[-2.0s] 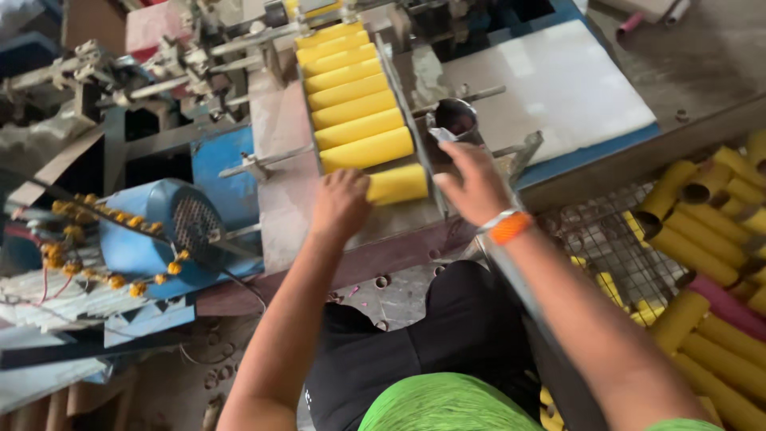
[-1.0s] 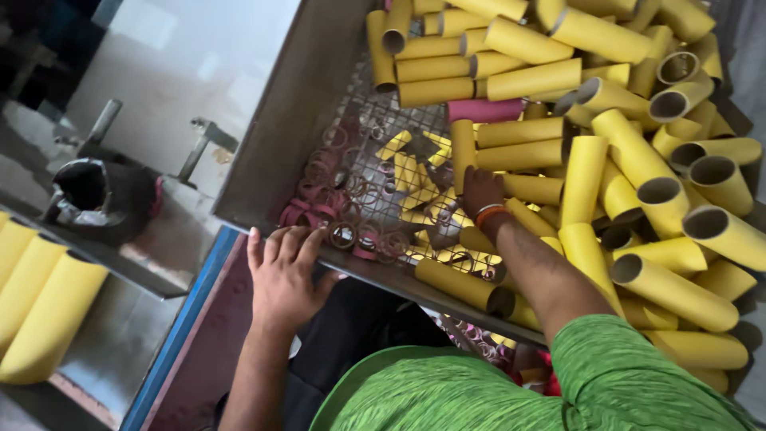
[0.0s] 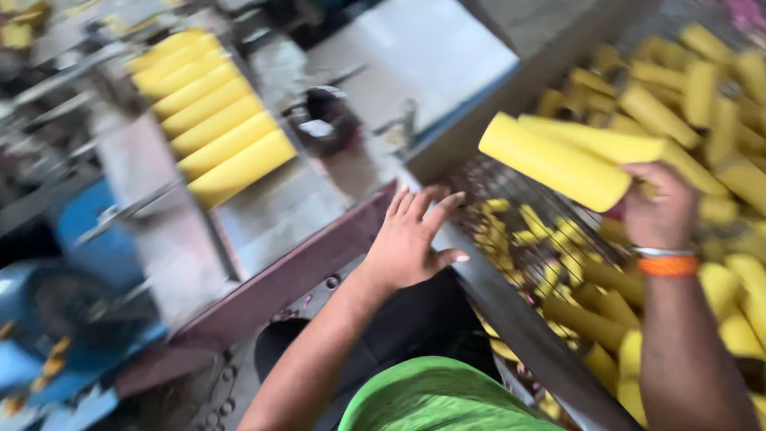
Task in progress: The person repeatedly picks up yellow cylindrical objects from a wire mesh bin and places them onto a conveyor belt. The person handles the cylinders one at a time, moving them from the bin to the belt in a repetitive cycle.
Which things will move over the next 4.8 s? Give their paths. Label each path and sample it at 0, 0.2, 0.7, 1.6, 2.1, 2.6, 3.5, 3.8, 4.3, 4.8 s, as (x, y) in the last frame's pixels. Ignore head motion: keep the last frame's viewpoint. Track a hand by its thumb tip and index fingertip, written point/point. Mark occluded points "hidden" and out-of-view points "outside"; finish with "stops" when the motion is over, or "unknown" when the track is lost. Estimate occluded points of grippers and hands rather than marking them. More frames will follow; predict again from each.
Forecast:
yellow cardboard tube: (592, 140) (457, 113) (266, 176) (262, 154) (221, 124) stops
yellow cardboard tube: (554, 162) (438, 144) (296, 194) (283, 194) (262, 175) (244, 164) (225, 142) (225, 142) (225, 142) hidden
yellow cardboard tube: hidden hidden hidden hidden hidden (631, 221) (557, 189) (435, 69) (232, 169) (238, 132)
yellow cardboard tube: hidden hidden hidden hidden hidden hidden (534, 214) (442, 116) (273, 175) (267, 185)
left hand: (461, 257)/(457, 196) (399, 233)/(374, 190) (294, 230)/(258, 191) (276, 171)/(255, 141) (248, 201)/(227, 172) (227, 211)/(208, 196) (256, 198)/(233, 180) (261, 213)/(209, 167) (264, 218)/(228, 190) (262, 223)/(228, 188)
right hand: (619, 180)/(618, 175) (492, 142)/(491, 133) (314, 164)/(294, 160) (545, 210)/(545, 202) (564, 226)/(568, 219) (546, 245)/(536, 226) (550, 211)/(561, 204) (474, 136)/(469, 116) (305, 172)/(297, 153) (537, 194)/(537, 185)

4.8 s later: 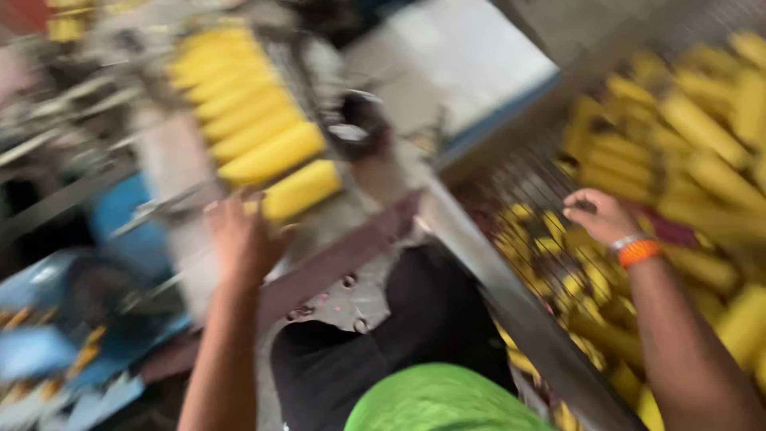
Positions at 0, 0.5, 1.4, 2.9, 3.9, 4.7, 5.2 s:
yellow cardboard tube: (297, 192) (249, 139) (249, 139) (249, 139) (249, 139) (249, 139) hidden
yellow cardboard tube: hidden (599, 229) (663, 240) (232, 138) stops
yellow cardboard tube: hidden hidden (634, 267) (251, 190) (237, 154) stops
yellow cardboard tube: hidden hidden hidden hidden hidden (283, 194) (235, 158)
yellow cardboard tube: hidden hidden hidden hidden hidden (335, 180) (298, 215)
left hand: (291, 230)/(261, 194) (277, 219)/(252, 197) (284, 222)/(263, 200) (235, 240)/(214, 224) (265, 227)/(236, 201) (278, 217)/(258, 179) (295, 239)/(275, 207)
right hand: (565, 213)/(565, 203) (588, 233)/(627, 213) (683, 249)/(698, 232) (617, 297)/(614, 280) (584, 290)/(592, 266) (343, 161)/(369, 117) (343, 196)/(347, 165)

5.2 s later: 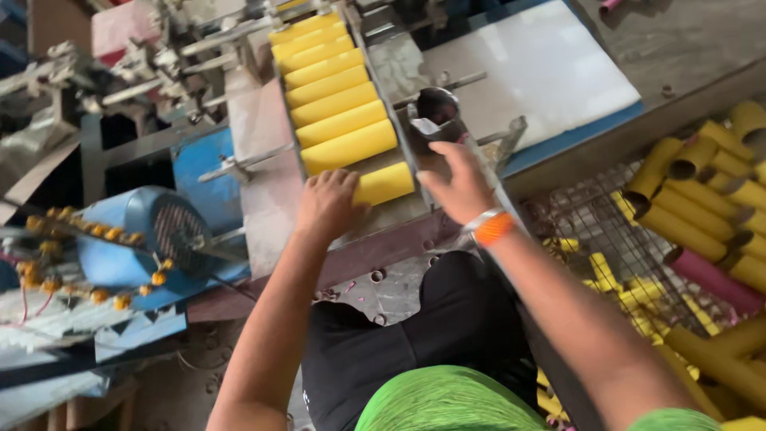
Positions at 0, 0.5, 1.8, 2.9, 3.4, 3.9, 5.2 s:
yellow cardboard tube: (377, 186) (344, 160) (338, 118) stops
yellow cardboard tube: hidden hidden (611, 233) (334, 126) stops
yellow cardboard tube: hidden hidden (651, 271) (376, 187) (344, 165) (327, 130) (327, 130)
yellow cardboard tube: hidden hidden hidden hidden (642, 253) (643, 249) (488, 136)
yellow cardboard tube: hidden hidden hidden hidden (631, 297) (626, 300) (489, 187)
left hand: (368, 208)/(358, 175) (333, 192)/(317, 159) (367, 192)/(346, 149) (357, 216)/(347, 177) (347, 194)/(330, 163) (323, 181)/(310, 160) (374, 195)/(353, 143)
right hand: (427, 177)/(437, 148) (640, 330)/(653, 318) (647, 241)/(645, 227) (405, 169)/(414, 144) (621, 302)/(650, 285) (641, 264)/(666, 243) (549, 148)/(569, 112)

